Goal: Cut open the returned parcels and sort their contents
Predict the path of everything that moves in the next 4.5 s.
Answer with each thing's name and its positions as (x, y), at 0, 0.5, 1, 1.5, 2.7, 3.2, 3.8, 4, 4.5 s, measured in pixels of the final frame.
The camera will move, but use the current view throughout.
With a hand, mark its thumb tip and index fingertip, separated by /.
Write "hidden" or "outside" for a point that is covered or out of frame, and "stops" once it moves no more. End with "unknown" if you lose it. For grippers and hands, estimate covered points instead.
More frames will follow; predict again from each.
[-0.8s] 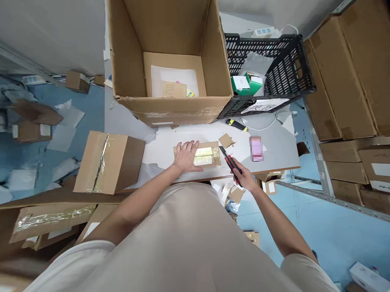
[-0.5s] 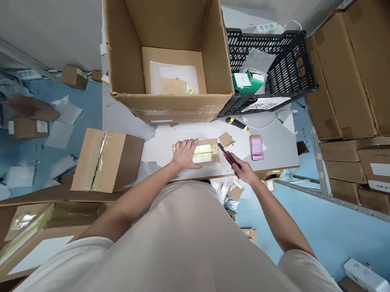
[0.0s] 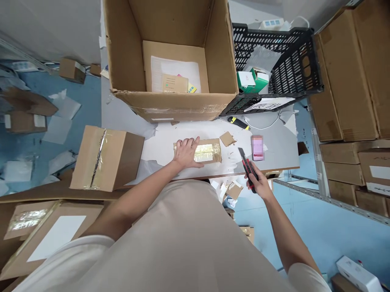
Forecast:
red and black utility knife: (247, 169) (212, 150) (215, 171) (225, 147) (226, 165) (236, 175) (220, 152) (218, 149) (218, 164)
left hand: (204, 165)/(199, 138) (189, 160)/(183, 145) (189, 137)/(185, 122) (180, 153)/(171, 136) (195, 163)/(192, 136) (195, 163)/(192, 136) (174, 155)/(175, 155) (174, 154)/(174, 154) (175, 169)/(175, 163)
right hand: (246, 173)/(246, 162) (211, 153)/(212, 152) (216, 171)/(215, 170) (226, 147)/(226, 147) (230, 176)/(228, 163) (234, 180)/(237, 169) (217, 158)/(218, 155) (215, 154)/(216, 152) (215, 169)/(216, 166)

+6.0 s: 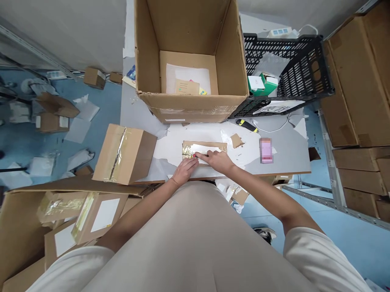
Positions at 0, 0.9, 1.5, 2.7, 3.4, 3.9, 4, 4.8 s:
red and black utility knife: (206, 155) (249, 162) (239, 165) (225, 179) (231, 163) (229, 176) (229, 172) (226, 170)
left hand: (193, 168)/(200, 164) (199, 168)/(202, 161) (206, 165)/(204, 140) (201, 148)/(197, 131) (200, 162)/(195, 140) (201, 163)/(196, 140) (201, 163)/(196, 140) (193, 165)/(199, 160)
right hand: (210, 159)/(196, 154) (250, 168)/(247, 156) (239, 170)/(236, 159) (227, 175)/(223, 173) (229, 165)/(230, 155) (227, 177)/(223, 166) (231, 178)/(228, 167) (222, 155)/(227, 144)

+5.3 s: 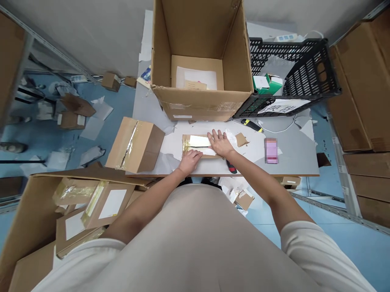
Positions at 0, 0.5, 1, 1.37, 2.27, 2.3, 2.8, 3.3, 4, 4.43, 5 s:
small taped cardboard parcel with white labels: (203, 147) (202, 144) (202, 151) (203, 153) (202, 150) (202, 150) (202, 148) (202, 147) hidden hidden (188, 137)
white foam wrapping sleeve: hidden (202, 148) (202, 148) (202, 148) (196, 147) (197, 147) (198, 147) (196, 145) (187, 141) (203, 144) (158, 138)
flat orange product pack with colorful picture: hidden hidden hidden hidden hidden hidden (197, 149) (198, 146) (199, 139) (216, 148) (222, 134)
left hand: (199, 158)/(204, 155) (199, 162)/(202, 153) (189, 158)/(190, 141) (183, 155)/(191, 145) (191, 165)/(185, 141) (191, 165)/(185, 141) (192, 162)/(185, 140) (196, 160)/(187, 139) (192, 136)/(202, 135) (200, 142)/(202, 136) (168, 146)/(146, 131)
right hand: (210, 147)/(208, 135) (212, 128)/(213, 125) (211, 162)/(208, 163) (213, 161)/(210, 159) (211, 145)/(211, 144) (210, 145)/(211, 144) (212, 152)/(213, 142) (210, 150)/(208, 145) (211, 182)/(202, 171) (218, 153)/(217, 144) (229, 136)/(230, 130)

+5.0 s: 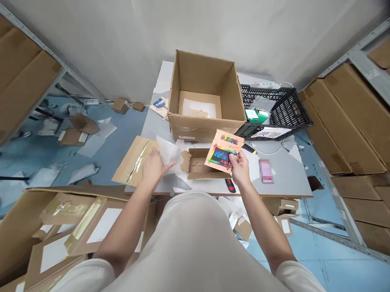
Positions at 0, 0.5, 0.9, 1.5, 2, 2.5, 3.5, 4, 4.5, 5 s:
small taped cardboard parcel with white labels: (206, 164) (206, 164) (206, 164) (206, 164) (206, 164) (206, 164) (206, 164) (238, 180) (271, 198) (305, 270)
white foam wrapping sleeve: (169, 154) (169, 166) (169, 166) (169, 166) (169, 166) (169, 166) (173, 165) (198, 167) (231, 170) (292, 225)
flat orange product pack with colorful picture: (224, 152) (216, 158) (213, 159) (220, 153) (217, 161) (216, 152) hidden hidden hidden hidden
left hand: (176, 162)/(159, 148) (200, 171)/(204, 170) (206, 172)/(215, 170) (203, 169)/(206, 171) (208, 167)/(216, 169) (201, 166)/(202, 163) (180, 178)/(175, 169) unknown
right hand: (230, 153)/(230, 150) (236, 139)/(229, 140) (229, 151)/(224, 141) (239, 135)/(232, 130) (229, 142)/(226, 138) (232, 135)/(227, 132) unknown

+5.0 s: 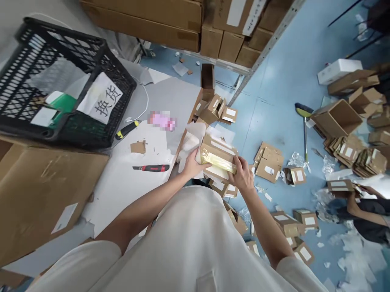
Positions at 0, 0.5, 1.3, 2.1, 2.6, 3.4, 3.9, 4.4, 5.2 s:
small taped cardboard parcel with white labels: (218, 158) (233, 152) hidden hidden hidden hidden hidden hidden hidden
white foam wrapping sleeve: (191, 144) (199, 140) hidden hidden hidden hidden hidden hidden hidden
brown cardboard parcel with shiny tape seam: outside outside outside (91, 274) (115, 201) (121, 197) (125, 202) (131, 200) (120, 204)
left hand: (209, 167)/(202, 149) (209, 144)/(207, 144) (132, 216)/(128, 214) unknown
right hand: (232, 170)/(234, 155) (241, 167)/(246, 158) (158, 163)/(154, 160) (69, 261)/(76, 253) (124, 197)/(131, 189) (129, 191)/(131, 186) (111, 191)/(127, 188) (146, 195)/(135, 185) (104, 194)/(124, 189)

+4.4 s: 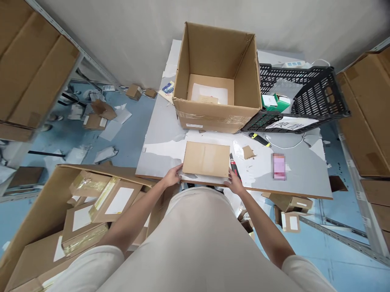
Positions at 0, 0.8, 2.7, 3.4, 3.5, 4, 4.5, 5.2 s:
red and black utility knife: (234, 166) (234, 166) (234, 166) (234, 166) (234, 166) (233, 164) (224, 159) (207, 152)
brown cardboard parcel with shiny tape seam: (206, 161) (207, 158) (205, 161) (208, 155) (208, 151) stops
right hand: (223, 180)/(226, 166) (226, 153)/(225, 161) (226, 174)/(227, 161) (227, 153)/(227, 160) (227, 150)/(227, 158) (231, 167)/(237, 161) unknown

